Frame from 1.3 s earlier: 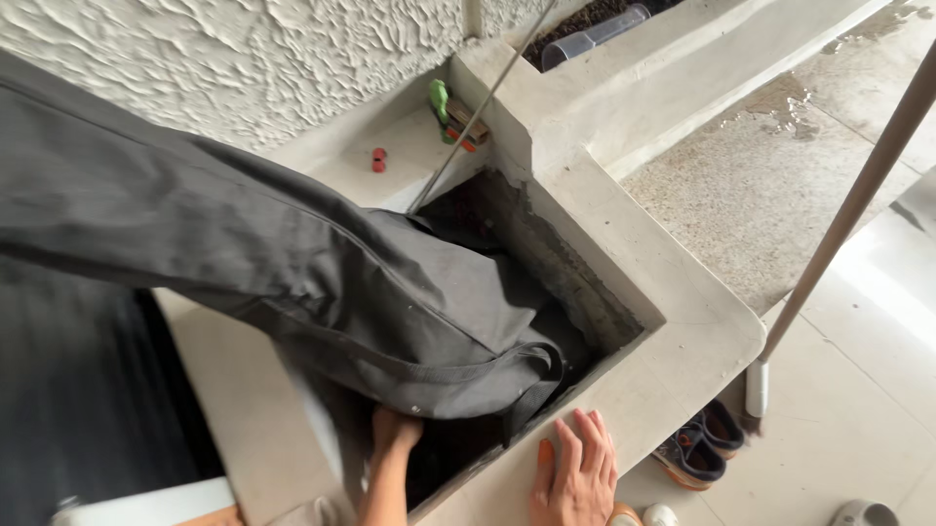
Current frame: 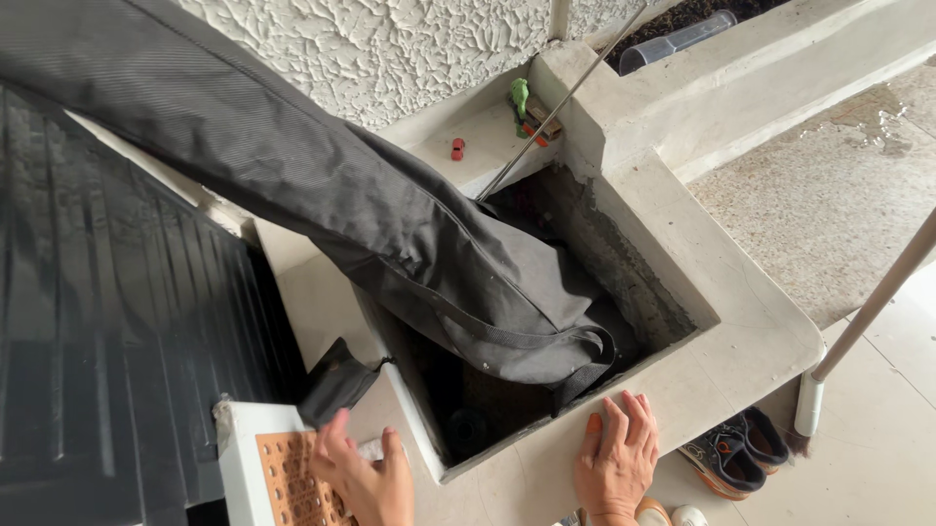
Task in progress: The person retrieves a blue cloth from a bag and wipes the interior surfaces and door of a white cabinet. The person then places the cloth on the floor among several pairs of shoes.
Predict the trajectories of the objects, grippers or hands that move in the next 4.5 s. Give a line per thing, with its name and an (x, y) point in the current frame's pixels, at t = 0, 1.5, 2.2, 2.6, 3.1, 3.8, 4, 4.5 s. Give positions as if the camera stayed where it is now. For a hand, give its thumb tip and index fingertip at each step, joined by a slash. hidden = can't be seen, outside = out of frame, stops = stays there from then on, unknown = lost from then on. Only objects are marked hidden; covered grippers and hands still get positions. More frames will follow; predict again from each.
blue cloth: hidden (464, 394) (504, 500) outside outside outside outside outside
left hand: (389, 427)/(342, 408) (449, 416)/(448, 401) outside outside outside outside outside outside
right hand: (595, 423)/(607, 402) (599, 419)/(611, 398) outside/(569, 470) outside outside outside outside outside

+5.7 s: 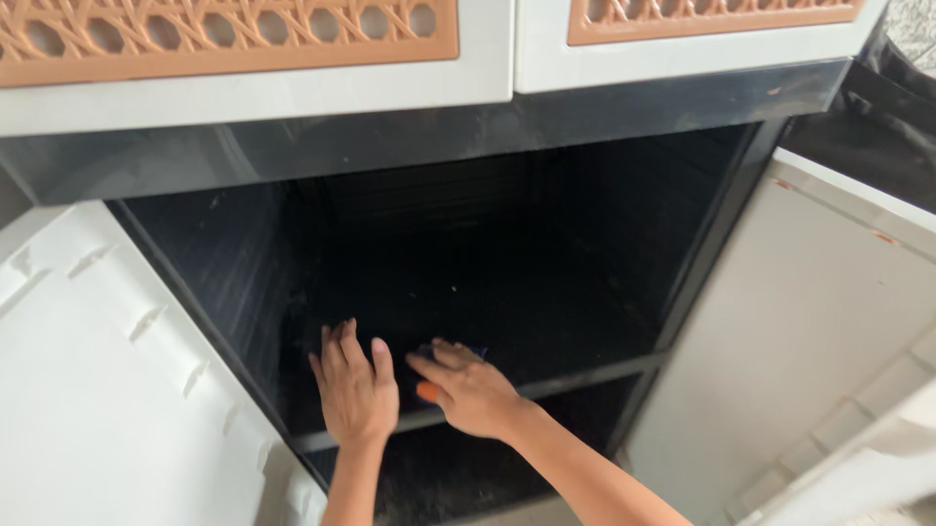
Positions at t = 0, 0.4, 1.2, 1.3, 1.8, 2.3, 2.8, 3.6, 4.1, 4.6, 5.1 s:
blue cloth: (450, 358) (553, 315) (475, 373) (529, 353) (495, 371) (502, 376) (537, 323) (494, 361) (509, 334) (565, 305) (568, 309)
left hand: (377, 339)/(348, 320) (394, 342)/(364, 321) (393, 370)/(351, 337) (392, 369)/(351, 335) (395, 370)/(355, 337) (398, 372)/(361, 340) (394, 369)/(363, 336) (381, 371)/(348, 341) (384, 367)/(351, 339) (378, 367)/(349, 337) (375, 369)/(347, 340)
right hand: (427, 385)/(417, 351) (532, 332)/(531, 299) (486, 396)/(478, 367) (541, 384)/(532, 349) (496, 399)/(494, 367) (479, 404)/(502, 357) (502, 346)/(539, 308) (482, 392)/(490, 352) (504, 366)/(511, 325) (543, 323)/(556, 298) (538, 324)/(565, 298)

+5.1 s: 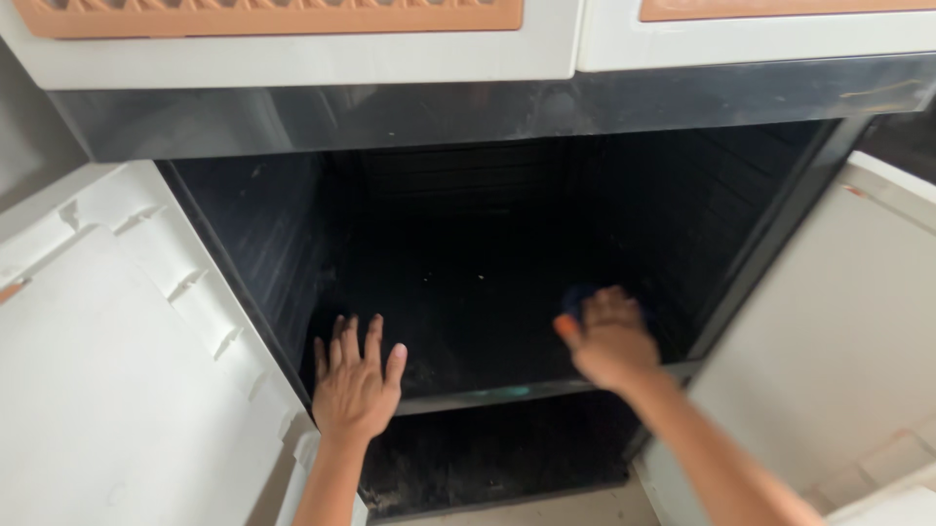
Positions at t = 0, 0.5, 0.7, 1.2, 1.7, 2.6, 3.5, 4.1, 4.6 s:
blue cloth: (597, 307) (499, 257) (440, 313) (596, 288) (610, 314) (526, 364) (589, 320) (460, 283) (376, 259)
left hand: (399, 346)/(375, 316) (401, 342)/(378, 305) (401, 342)/(370, 301) (400, 336)/(363, 300) (408, 340)/(367, 306) (411, 342)/(391, 311) (403, 340)/(367, 310) (394, 343)/(352, 315) (384, 343)/(333, 302)
right hand: (565, 318)/(595, 295) (497, 282)/(492, 252) (425, 347)/(408, 326) (595, 322)/(582, 277) (615, 351)/(602, 302) (519, 391)/(517, 357) (553, 340)/(571, 311) (501, 233)/(526, 215) (366, 272)/(363, 246)

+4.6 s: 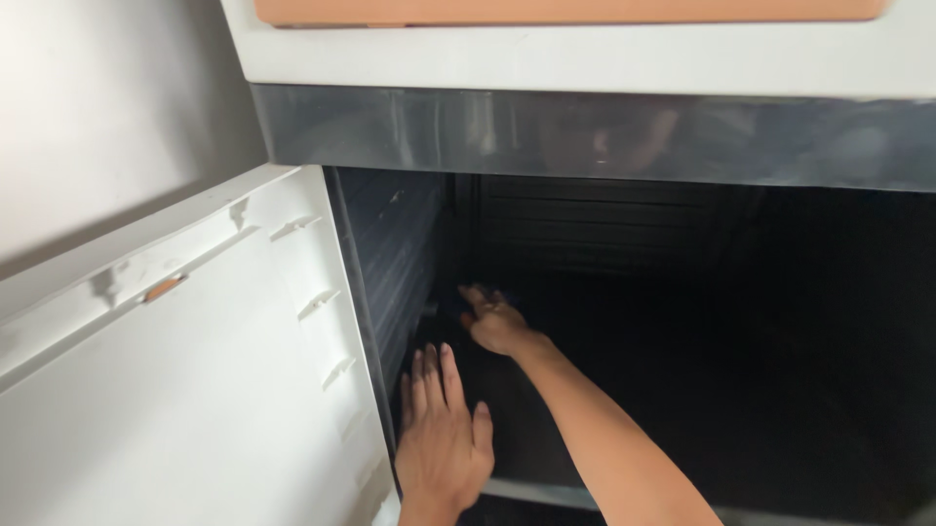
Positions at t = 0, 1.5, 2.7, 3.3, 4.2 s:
blue cloth: (477, 305) (778, 483) (699, 376) (693, 442) (768, 477)
left hand: (481, 408)/(436, 350) outside/(452, 446) outside/(453, 440) outside/(452, 442) outside/(454, 444)
right hand: (465, 319)/(465, 290) outside/(759, 455) (704, 416)/(706, 350) (740, 486)/(692, 426) (782, 490)/(745, 438)

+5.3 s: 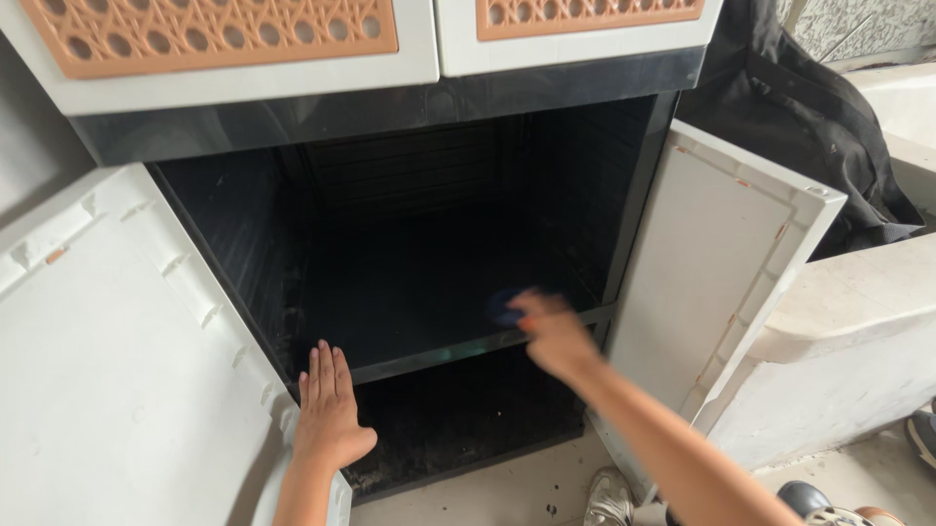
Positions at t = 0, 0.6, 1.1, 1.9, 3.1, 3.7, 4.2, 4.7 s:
blue cloth: (518, 307) (477, 324) (408, 347) (444, 343) (388, 327) (527, 288) (325, 357) (455, 315)
left hand: (346, 436)/(332, 349) (347, 437)/(336, 348) (353, 436)/(337, 350) (343, 437)/(331, 353) (340, 444)/(319, 359) (325, 449)/(302, 368) (304, 478)/(278, 392) (310, 477)/(276, 394)
right hand: (546, 337)/(520, 305) (507, 352)/(477, 319) (425, 369)/(401, 342) (483, 376)/(445, 343) (392, 354)/(385, 321) (532, 305)/(528, 279) (352, 381)/(320, 355) (467, 345)/(453, 308)

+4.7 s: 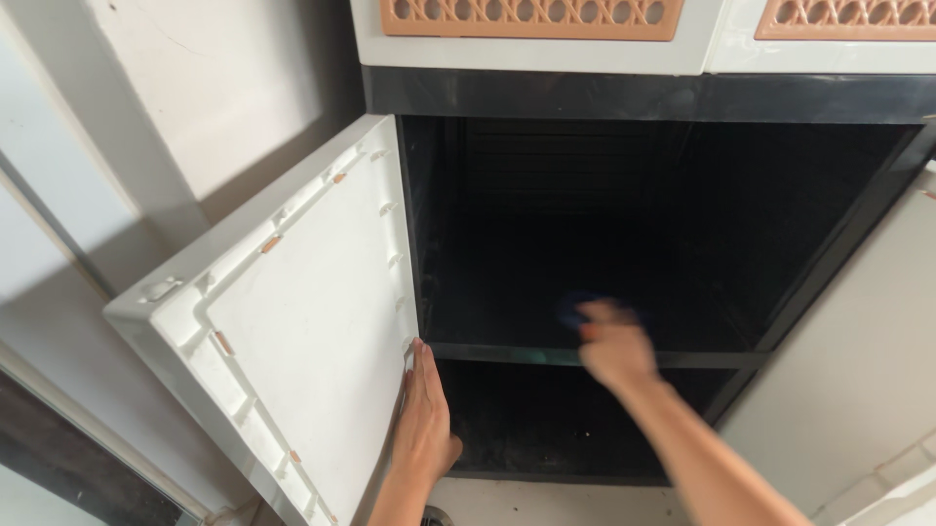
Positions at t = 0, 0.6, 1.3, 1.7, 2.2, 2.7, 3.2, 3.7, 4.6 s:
blue cloth: (592, 311) (470, 337) (686, 446) (652, 335) (640, 289) (573, 274) (514, 260) (461, 248) (469, 260)
left hand: (434, 426)/(421, 342) (427, 424)/(414, 339) (432, 422)/(419, 343) (468, 407)/(465, 346) (504, 302)/(476, 281) (501, 298)/(471, 275) (497, 313)/(470, 286) (490, 315)/(463, 271) (456, 438)/(440, 416)
right hand: (600, 343)/(590, 303) (494, 370)/(449, 348) (725, 421)/(690, 383) (673, 335)/(656, 302) (616, 305)/(633, 284) (597, 230)/(610, 217) (484, 224)/(482, 211) (464, 279)/(449, 252) (466, 275)/(472, 251)

